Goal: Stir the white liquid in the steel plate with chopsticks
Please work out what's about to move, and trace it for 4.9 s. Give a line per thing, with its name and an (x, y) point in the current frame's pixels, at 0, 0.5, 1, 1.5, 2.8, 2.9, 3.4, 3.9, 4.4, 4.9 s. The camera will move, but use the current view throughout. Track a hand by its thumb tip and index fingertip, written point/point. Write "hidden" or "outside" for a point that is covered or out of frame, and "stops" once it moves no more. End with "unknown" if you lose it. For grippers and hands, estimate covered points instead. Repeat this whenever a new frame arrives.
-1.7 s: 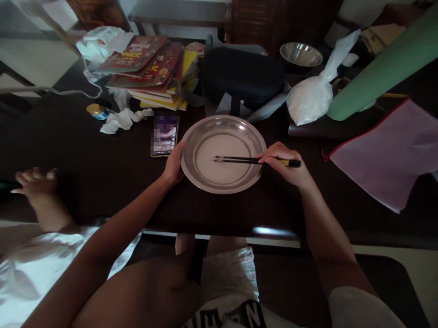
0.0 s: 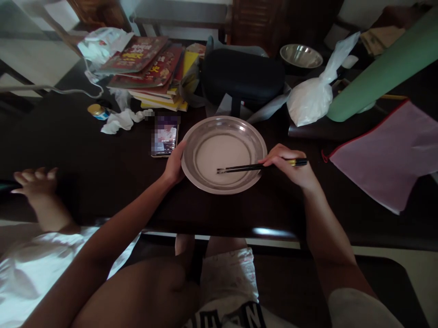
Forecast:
pair of black chopsticks with gold bands: (262, 166) (265, 159) (270, 165) (256, 162) (273, 162) (261, 165) (262, 158) (273, 161) (259, 162) (270, 157)
right hand: (270, 159)/(264, 166) (270, 155)/(264, 161) (274, 153)/(267, 163) (265, 161)/(261, 165) (277, 150)/(269, 160) (269, 158)/(263, 165) (268, 156)/(262, 161) (276, 150)/(268, 160) (268, 159)/(262, 164) (273, 152)/(266, 160)

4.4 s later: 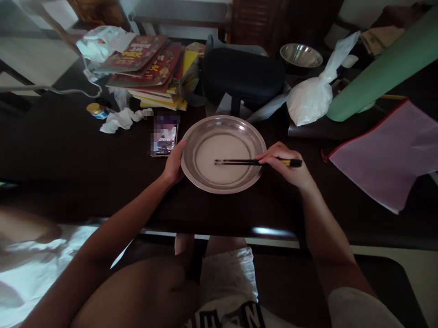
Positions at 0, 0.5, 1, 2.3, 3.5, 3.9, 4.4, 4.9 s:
pair of black chopsticks with gold bands: (259, 162) (269, 157) (263, 164) (272, 158) (265, 164) (262, 163) (259, 160) (274, 159)
right hand: (267, 159)/(262, 164) (273, 152)/(266, 160) (270, 155)/(264, 164) (274, 150)/(266, 159) (273, 154)/(265, 163) (271, 156)/(264, 163) (265, 158)/(260, 162) (279, 147)/(270, 159)

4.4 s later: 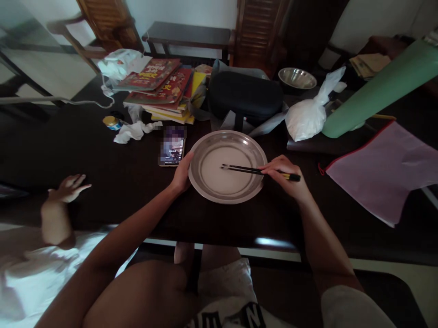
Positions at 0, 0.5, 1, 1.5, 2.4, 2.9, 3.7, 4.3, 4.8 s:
pair of black chopsticks with gold bands: (261, 172) (275, 172) (263, 173) (270, 168) (263, 174) (271, 169) (270, 174) (273, 170) (261, 173)
right hand: (267, 171)/(262, 175) (280, 161)/(271, 172) (271, 169)/(266, 175) (276, 163)/(271, 170) (271, 168)/(266, 174) (277, 163)/(270, 170) (275, 165)/(269, 173) (277, 162)/(270, 171) (268, 170)/(265, 175)

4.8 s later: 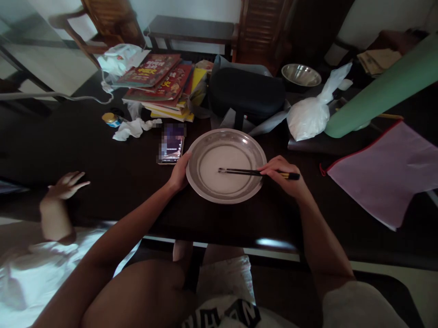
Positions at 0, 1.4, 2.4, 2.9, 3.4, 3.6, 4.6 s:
pair of black chopsticks with gold bands: (259, 173) (259, 173) (259, 174) (270, 170) (265, 176) (269, 170) (265, 169)
right hand: (267, 171)/(264, 176) (266, 172)/(263, 177) (266, 171)/(263, 177) (274, 165)/(269, 172) (271, 167)/(267, 176) (273, 165)/(268, 173) (270, 168)/(266, 173)

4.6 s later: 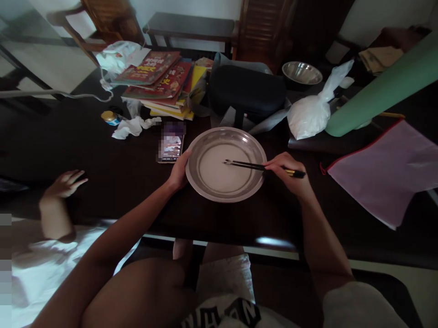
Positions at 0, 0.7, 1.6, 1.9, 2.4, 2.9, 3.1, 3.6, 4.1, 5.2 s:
pair of black chopsticks with gold bands: (265, 168) (264, 168) (261, 174) (266, 174) (268, 167) (264, 174) (269, 169) (262, 172) (273, 171) (260, 173)
right hand: (270, 166)/(266, 172) (269, 167)/(265, 172) (268, 168)/(264, 175) (273, 165)/(268, 174) (273, 164)/(268, 171) (272, 166)/(267, 174) (273, 164)/(268, 172) (269, 168)/(266, 174) (278, 161)/(271, 171) (268, 169)/(265, 174)

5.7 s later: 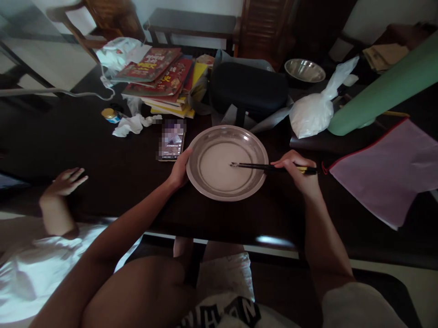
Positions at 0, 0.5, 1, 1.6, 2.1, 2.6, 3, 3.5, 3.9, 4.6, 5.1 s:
pair of black chopsticks with gold bands: (273, 168) (261, 172) (275, 170) (268, 167) (267, 173) (266, 167) (267, 167) (265, 173) (261, 172) (276, 173) (256, 185)
right hand: (277, 161)/(271, 169) (269, 168)/(266, 173) (279, 159)/(272, 169) (273, 164)/(268, 170) (273, 164)/(269, 173) (271, 165)/(267, 171) (272, 164)/(268, 171) (273, 165)/(268, 173) (273, 166)/(267, 172) (285, 161)/(276, 170) (271, 173)/(263, 183)

